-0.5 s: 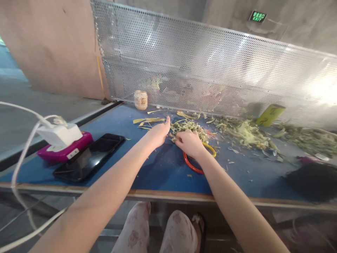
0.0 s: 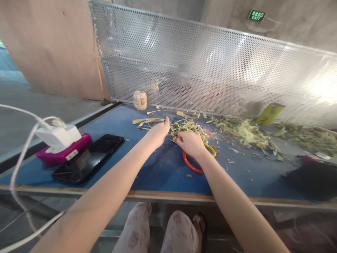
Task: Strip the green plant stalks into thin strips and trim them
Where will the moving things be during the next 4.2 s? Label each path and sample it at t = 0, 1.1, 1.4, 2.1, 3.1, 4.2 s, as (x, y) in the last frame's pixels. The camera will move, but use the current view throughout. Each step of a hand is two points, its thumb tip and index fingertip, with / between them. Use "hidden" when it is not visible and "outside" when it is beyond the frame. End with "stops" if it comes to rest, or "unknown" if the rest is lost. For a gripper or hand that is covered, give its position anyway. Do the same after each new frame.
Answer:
left hand: (165, 133)/(168, 117) (170, 131)/(178, 114) (174, 132)/(184, 117) (172, 130)/(173, 107) (176, 132)/(165, 107) (177, 131)/(174, 116)
right hand: (180, 138)/(180, 143) (174, 137)/(174, 135) (174, 136)/(178, 134) (177, 132)/(177, 131) (178, 130)/(178, 130) (179, 130)/(180, 129)

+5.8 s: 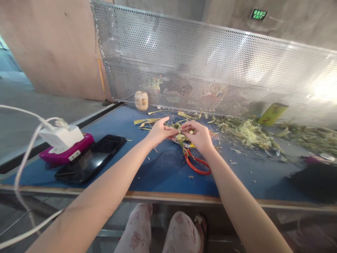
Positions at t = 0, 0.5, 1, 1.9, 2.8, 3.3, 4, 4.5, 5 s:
bundle of thin green plant strips: (181, 136) (177, 137) (177, 138) (181, 139) (185, 145) (185, 145) (185, 142) (185, 143) (183, 139)
left hand: (179, 131)/(169, 117) (173, 134)/(167, 114) (172, 135)/(171, 119) (177, 138)/(178, 119) (180, 138)/(190, 127) (180, 136)/(186, 120) (180, 137)/(188, 117) (181, 141)/(189, 119) (181, 134)/(181, 112)
right hand: (184, 133)/(181, 129) (178, 133)/(178, 127) (176, 136)/(179, 132) (185, 137)/(180, 132) (184, 141)/(176, 137) (183, 140)/(176, 136) (185, 136)/(180, 134) (184, 137)/(184, 133) (184, 136)/(184, 130)

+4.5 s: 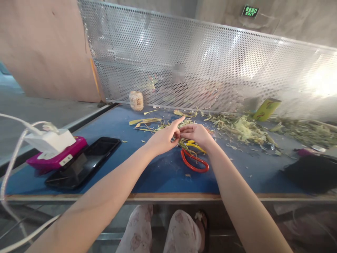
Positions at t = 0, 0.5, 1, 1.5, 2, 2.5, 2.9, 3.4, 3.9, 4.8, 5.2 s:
bundle of thin green plant strips: (181, 142) (179, 138) (176, 132) (176, 134) (175, 135) (174, 135) (174, 135) (174, 135) (172, 134) (173, 134) (169, 131)
left hand: (177, 140)/(184, 117) (176, 133)/(176, 110) (177, 134)/(174, 120) (175, 137)/(175, 124) (176, 133)/(174, 124) (176, 136)/(170, 120) (177, 135)/(167, 116) (175, 136)/(171, 116) (176, 137)/(170, 117) (172, 134)/(169, 119) (169, 132)/(165, 120)
right hand: (180, 136)/(179, 132) (180, 135)/(180, 128) (179, 135)/(179, 128) (182, 136)/(174, 134) (180, 133)/(173, 132) (177, 134)/(173, 133) (178, 133)/(174, 133) (178, 134)/(175, 136) (177, 135)/(174, 136) (179, 134)/(175, 135) (175, 136)/(170, 138)

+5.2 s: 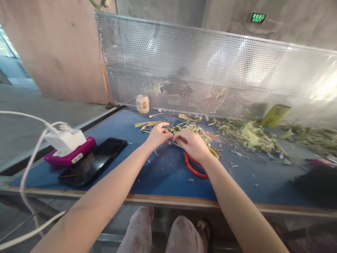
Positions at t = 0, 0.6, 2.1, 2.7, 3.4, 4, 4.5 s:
left hand: (173, 136)/(169, 124) (172, 136)/(171, 125) (175, 133)/(177, 119) (176, 133)/(178, 124) (174, 134)/(168, 121) (175, 128)/(171, 119) (178, 127)/(175, 109)
right hand: (179, 140)/(174, 141) (173, 140)/(171, 139) (178, 136)/(176, 137) (178, 136)/(179, 139) (171, 144)/(173, 147) (175, 135)/(173, 137) (179, 131)/(176, 130)

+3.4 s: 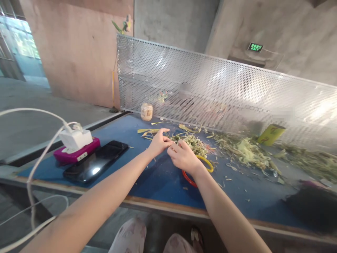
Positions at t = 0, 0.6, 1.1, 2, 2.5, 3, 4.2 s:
left hand: (174, 143)/(170, 130) (176, 137)/(173, 129) (178, 136)/(177, 120) (176, 140)/(169, 117) (177, 139)/(174, 125) (174, 141)/(176, 129) (179, 139)/(177, 127)
right hand: (171, 152)/(172, 155) (175, 143)/(172, 145) (179, 140)/(176, 139) (179, 139)/(176, 137) (181, 141)/(176, 137) (178, 144)/(172, 140) (183, 139)/(185, 134)

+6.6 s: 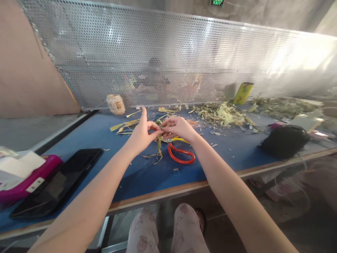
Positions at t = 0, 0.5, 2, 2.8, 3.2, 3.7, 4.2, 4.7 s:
bundle of thin green plant strips: (160, 138) (160, 136) (158, 133) (158, 134) (159, 133) (159, 134) (158, 133) (158, 130)
left hand: (162, 132)/(145, 105) (162, 134)/(148, 107) (159, 126)/(136, 108) (157, 125)/(148, 115) (159, 127)/(145, 114) (160, 128)/(147, 112) (162, 128)/(152, 113) (156, 125)/(142, 112)
right hand: (161, 130)/(162, 127) (162, 128)/(163, 125) (160, 123)/(157, 115) (162, 121)/(159, 112) (162, 122)/(158, 113) (160, 123)/(156, 115) (160, 123)/(155, 114) (157, 128)/(157, 125)

